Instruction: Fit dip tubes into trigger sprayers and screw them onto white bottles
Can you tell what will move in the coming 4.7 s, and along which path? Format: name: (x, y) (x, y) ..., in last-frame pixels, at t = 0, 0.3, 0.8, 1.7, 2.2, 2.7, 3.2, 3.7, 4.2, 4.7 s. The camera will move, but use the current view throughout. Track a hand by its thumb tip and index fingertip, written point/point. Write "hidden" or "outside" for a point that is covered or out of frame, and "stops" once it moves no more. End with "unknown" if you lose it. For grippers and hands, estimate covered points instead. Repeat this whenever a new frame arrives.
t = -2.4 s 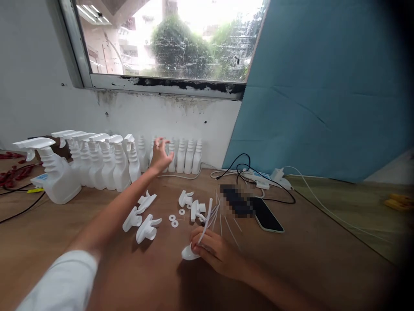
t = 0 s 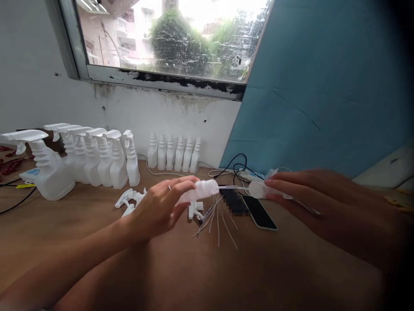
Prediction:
white trigger sprayer: (214, 190) (218, 170) (206, 176) (202, 186) (199, 183) (203, 187) (201, 187) (203, 188) (203, 191) (203, 192)
white plastic bottle: (191, 194) (193, 234) (187, 233) (194, 233) (193, 229) (193, 231) (191, 230) (192, 230) (191, 234) (192, 234)
left hand: (187, 201)/(196, 187) (205, 230)/(195, 191) (201, 227)/(199, 186) (201, 230)/(205, 201) (197, 233)/(195, 212) (198, 186)/(201, 177) (197, 188)/(200, 183) (196, 190)/(201, 184) (197, 191)/(200, 186) (197, 192)/(199, 188)

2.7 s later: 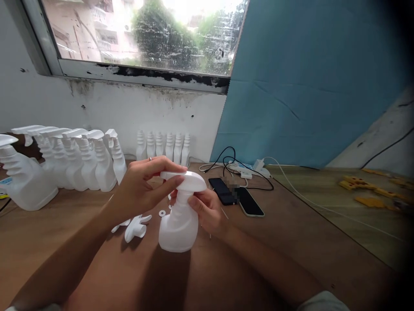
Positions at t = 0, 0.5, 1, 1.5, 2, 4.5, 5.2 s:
left hand: (181, 181)/(184, 173) (181, 183)/(184, 178) (180, 186)/(185, 179) (180, 186)/(183, 181) (181, 187)/(183, 183) unknown
right hand: (189, 198)/(178, 191) (186, 200)/(176, 189) (183, 205)/(176, 187) (188, 200)/(178, 194) (186, 205)/(177, 195) (236, 164)/(228, 151) (235, 164)/(227, 151)

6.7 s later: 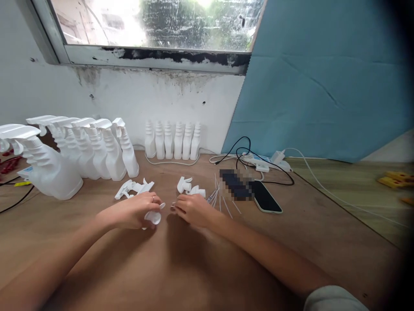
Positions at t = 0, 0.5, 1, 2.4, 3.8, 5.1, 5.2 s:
white trigger sprayer: (153, 216) (177, 229) (179, 229) (174, 234) (178, 232) stops
left hand: (152, 228)/(160, 220) (184, 241)/(185, 225) (183, 239)/(177, 234) (175, 236)/(178, 237) (176, 237)/(183, 227) stops
right hand: (176, 208)/(179, 211) (185, 231)/(183, 231) (187, 235)/(180, 232) (188, 235)/(176, 238) (230, 193)/(225, 193) (185, 213)/(187, 215) (185, 213)/(186, 215)

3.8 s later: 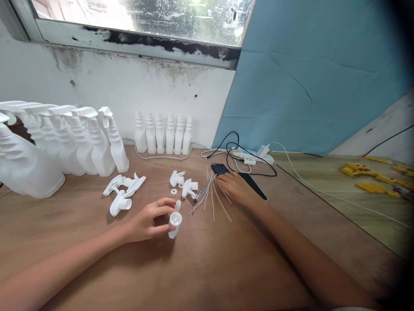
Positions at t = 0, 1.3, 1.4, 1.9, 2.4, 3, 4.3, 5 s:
white trigger sprayer: (175, 221) (175, 221) (175, 221) (174, 223) (172, 222) (174, 225) (220, 237) (218, 236)
white plastic bottle: (140, 136) (140, 136) (140, 136) (140, 136) (140, 136) (140, 136) (140, 136) (140, 113)
translucent dip tube: hidden (199, 167) (198, 168) (196, 173) (202, 185) (197, 191) (191, 188) (214, 183)
left hand: (172, 228)/(179, 218) (172, 230)/(182, 216) (173, 229)/(181, 216) (174, 230)/(179, 219) (173, 229)/(182, 219) (174, 229)/(183, 223) (143, 127)/(137, 121) (143, 111)/(138, 102)
right hand: (223, 184)/(217, 184) (181, 202)/(183, 205) (181, 203)/(182, 205) (177, 212)/(178, 213) (180, 211)/(178, 219) (179, 214)/(177, 223) (206, 212)/(198, 221) (211, 207)/(204, 199)

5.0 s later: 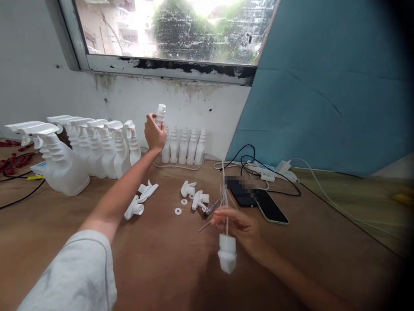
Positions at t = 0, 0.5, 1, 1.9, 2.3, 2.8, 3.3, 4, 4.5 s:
white trigger sprayer: (227, 254) hidden (317, 138) (239, 176) (217, 186) (199, 186) (203, 183) (203, 187) (204, 189)
white plastic bottle: (158, 126) (175, 191) (198, 217) (196, 234) (196, 235) (193, 235) stops
translucent dip tube: (225, 197) (290, 151) (230, 175) hidden hidden hidden hidden hidden hidden
left hand: (161, 124)/(157, 117) (181, 182)/(182, 164) (197, 215)/(203, 189) (199, 222)/(202, 199) (199, 224)/(202, 199) (181, 200)/(185, 167) (197, 185)/(208, 174) (199, 189)/(209, 177) (197, 190)/(209, 179)
right hand: (221, 222)/(214, 213) (373, 125)/(321, 151) (247, 154)/(232, 170) unknown

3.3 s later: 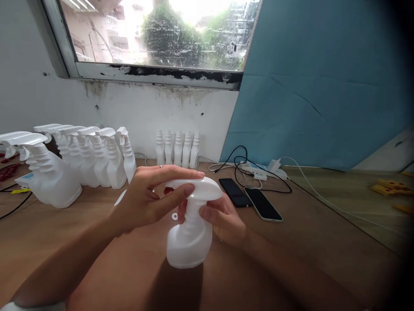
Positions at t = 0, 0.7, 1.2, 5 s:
white trigger sprayer: (197, 188) (197, 193) (199, 194) (66, 148)
white plastic bottle: (190, 240) (189, 240) (189, 242) (85, 195)
left hand: (191, 191)/(201, 179) (193, 194)/(203, 181) (191, 196)/(203, 184) (119, 168)/(122, 164)
right hand: (197, 214)/(188, 200) (199, 210)/(187, 201) (198, 215)/(188, 192) (184, 213)/(179, 216)

